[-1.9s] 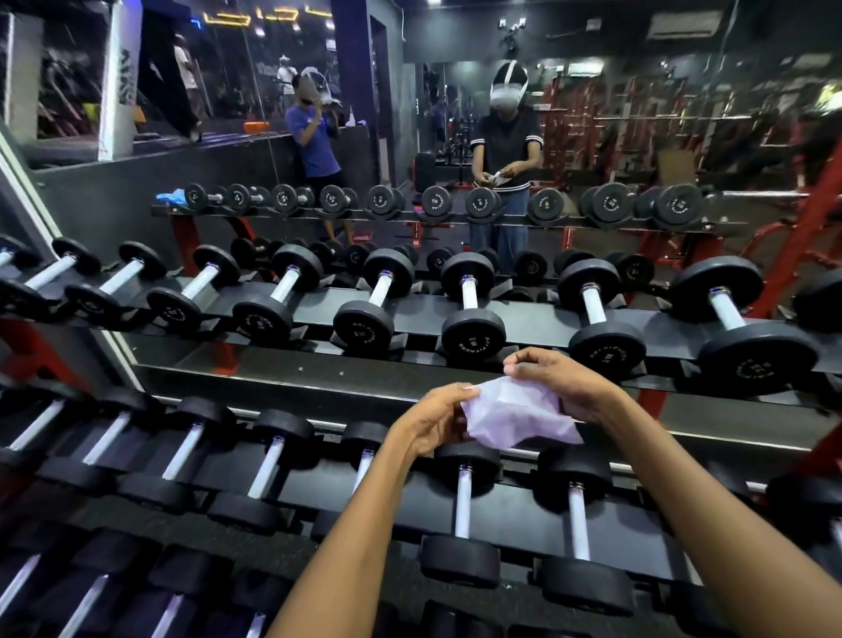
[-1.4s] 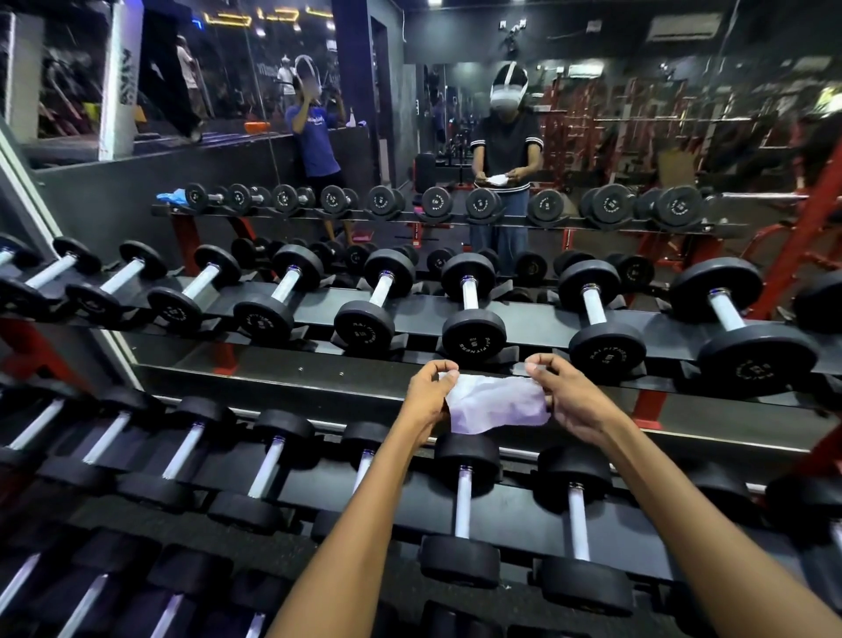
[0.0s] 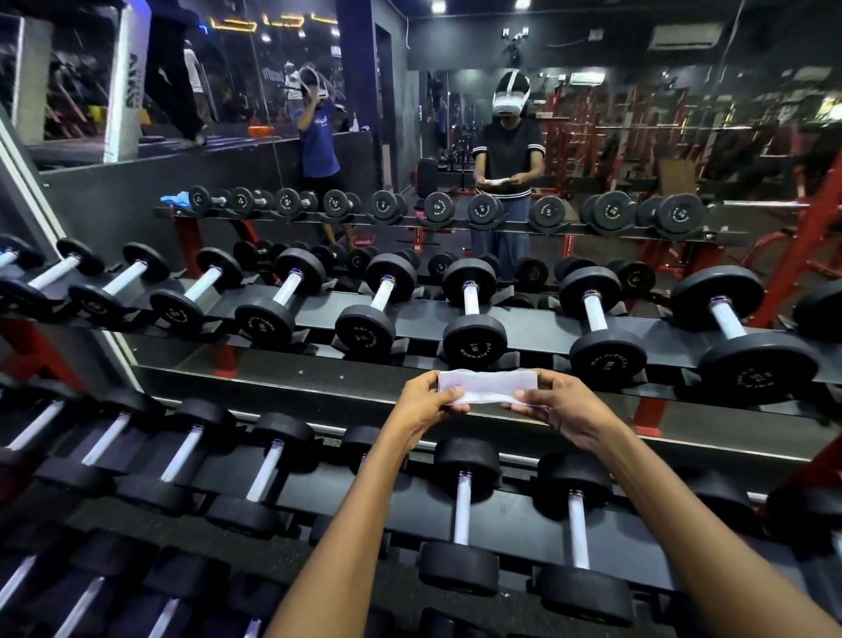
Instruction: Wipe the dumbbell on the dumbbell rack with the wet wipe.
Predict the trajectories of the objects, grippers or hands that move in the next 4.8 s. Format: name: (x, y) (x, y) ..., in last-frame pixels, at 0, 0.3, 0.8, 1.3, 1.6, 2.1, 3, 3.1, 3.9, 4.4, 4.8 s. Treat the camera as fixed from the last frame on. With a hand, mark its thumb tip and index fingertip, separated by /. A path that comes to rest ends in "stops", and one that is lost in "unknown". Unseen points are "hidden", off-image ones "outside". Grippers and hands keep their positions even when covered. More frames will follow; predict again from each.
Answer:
white wet wipe: (487, 387) (486, 392) (488, 406) (491, 392) (490, 410) (484, 406) (473, 401) (470, 399) (476, 411) stops
left hand: (460, 394)/(462, 384) (443, 394)/(453, 391) (470, 395)/(477, 362) (486, 400)/(489, 390) (482, 389)/(487, 393) (477, 401)/(479, 404) (456, 390)/(464, 393) (458, 389)/(465, 393) (461, 406)/(466, 396) (464, 409)/(466, 401) (461, 417)/(463, 406)
right hand: (516, 398)/(506, 382) (522, 397)/(511, 393) (492, 406)/(490, 400) (488, 401)/(487, 388) (498, 399)/(494, 394) (484, 399)/(487, 382) (478, 399)/(475, 397) (462, 398)/(470, 402) (482, 406)/(483, 396) (481, 391)/(474, 394) (479, 421)/(475, 399)

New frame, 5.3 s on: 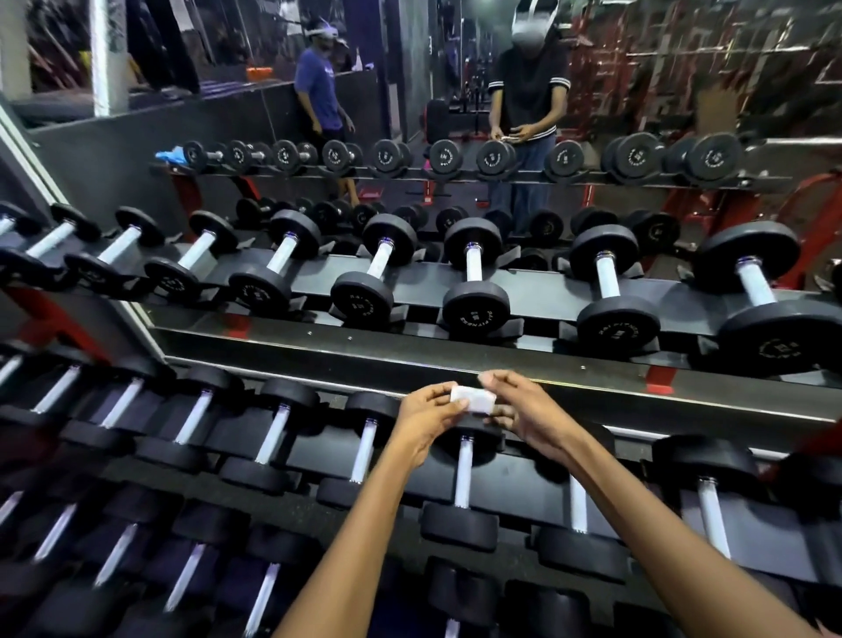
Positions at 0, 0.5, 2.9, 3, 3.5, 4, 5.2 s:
white wet wipe: (472, 400) (493, 428) (457, 488) (469, 500) (454, 497) (478, 493) (474, 496)
left hand: (464, 405)/(460, 392) (427, 430)/(421, 431) (430, 458)/(424, 437) stops
right hand: (479, 387)/(476, 385) (492, 433)/(491, 427) (469, 507)/(449, 507) (488, 509)/(463, 505) (470, 506)/(450, 492) (472, 496)/(468, 489) (473, 494)/(465, 494)

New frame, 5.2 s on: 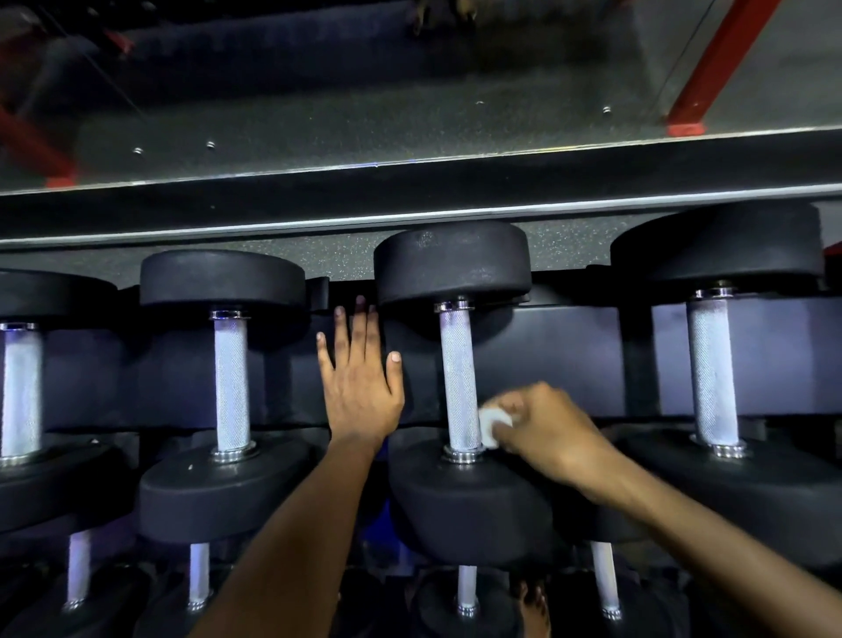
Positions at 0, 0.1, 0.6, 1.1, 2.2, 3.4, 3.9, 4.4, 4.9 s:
white wet wipe: (493, 425) (500, 415) (446, 341) hidden hidden hidden (437, 322) hidden hidden
right hand: (489, 423)/(472, 425) (503, 388)/(471, 375) (483, 362)/(456, 355) (421, 376)/(420, 370) (465, 326)/(450, 322) (441, 326)/(443, 320) (467, 321)/(461, 316) (456, 346)/(475, 342) (446, 336)/(455, 340)

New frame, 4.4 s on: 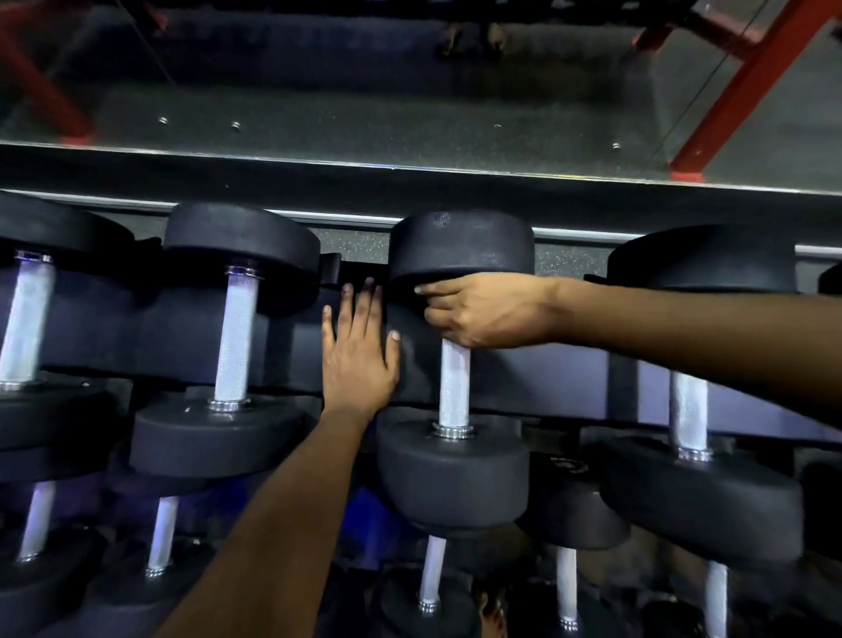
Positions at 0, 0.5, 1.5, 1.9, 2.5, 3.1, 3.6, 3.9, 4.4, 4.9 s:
white wet wipe: hidden hidden (475, 372) (478, 395) (342, 382) (279, 380) (256, 391) (221, 388) (202, 395) (183, 401)
left hand: (389, 334)/(372, 291) (390, 332)/(372, 290) (391, 334)/(373, 293) (392, 334)/(374, 292) (237, 368)/(240, 333) (203, 317)/(194, 278) (205, 322)/(195, 284) stops
right hand: (456, 327)/(474, 328) (447, 318)/(455, 325) (465, 369)/(452, 356) (463, 401)/(455, 400) (343, 390)/(330, 368) (276, 387)/(256, 371) (258, 407)/(231, 400) (265, 401)/(225, 392) (220, 399)/(235, 393) (182, 390)/(206, 393)

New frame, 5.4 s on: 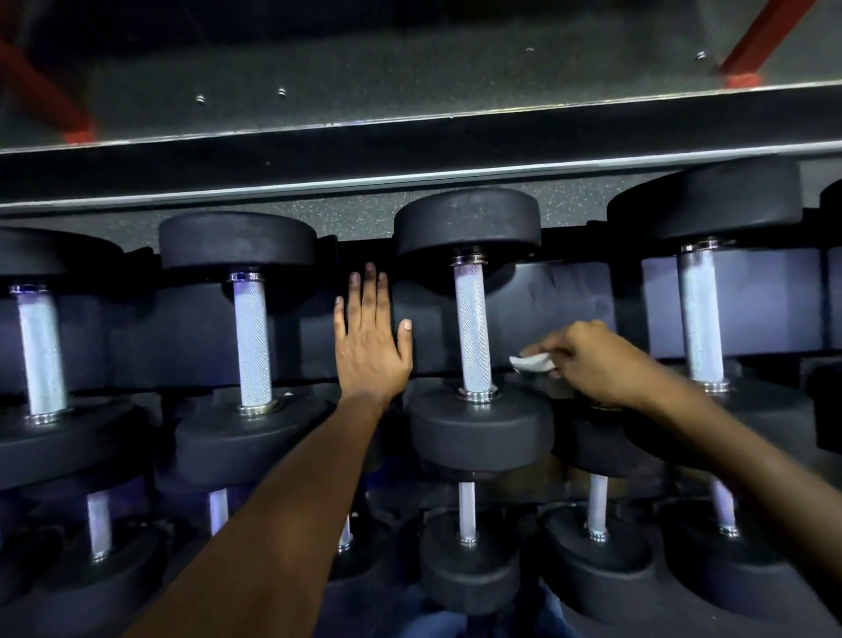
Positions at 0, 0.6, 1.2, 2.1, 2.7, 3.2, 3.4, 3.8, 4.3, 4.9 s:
white wet wipe: (531, 363) (458, 375) (502, 348) (490, 266) (477, 358) (463, 276) (476, 371) (437, 340) (437, 340) (522, 313)
right hand: (551, 359)/(517, 360) (477, 403)/(454, 374) (494, 357)/(485, 352) (488, 296)/(487, 296) (482, 339)/(475, 346) (482, 308)/(469, 296) (491, 365)/(474, 377) (496, 320)/(498, 324) (504, 328)/(488, 326) (536, 314)/(528, 299)

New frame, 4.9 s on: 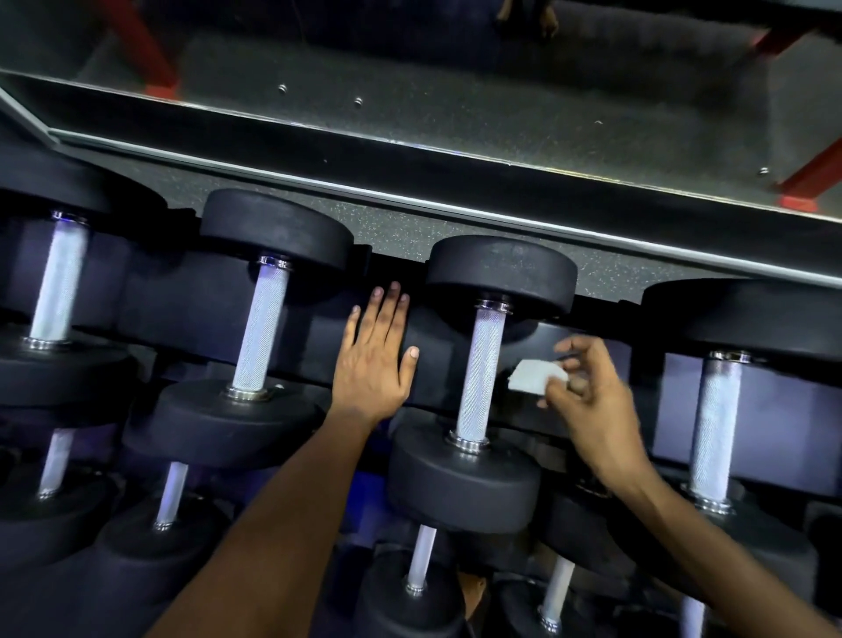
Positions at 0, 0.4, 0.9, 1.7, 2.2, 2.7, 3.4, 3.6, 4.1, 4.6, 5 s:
white wet wipe: (537, 378) (438, 396) (438, 396) (456, 367) hidden hidden (548, 365) (504, 310) (469, 311) (497, 318) (523, 326)
right hand: (547, 379)/(544, 362) (491, 339)/(485, 335) (477, 384)/(473, 378) (468, 358)/(442, 349) (480, 400)/(461, 397) (460, 366)/(456, 358) (548, 365)/(524, 346) (452, 328)/(469, 312) (456, 318)/(462, 313) (423, 313)/(471, 313) (507, 330)/(504, 313)

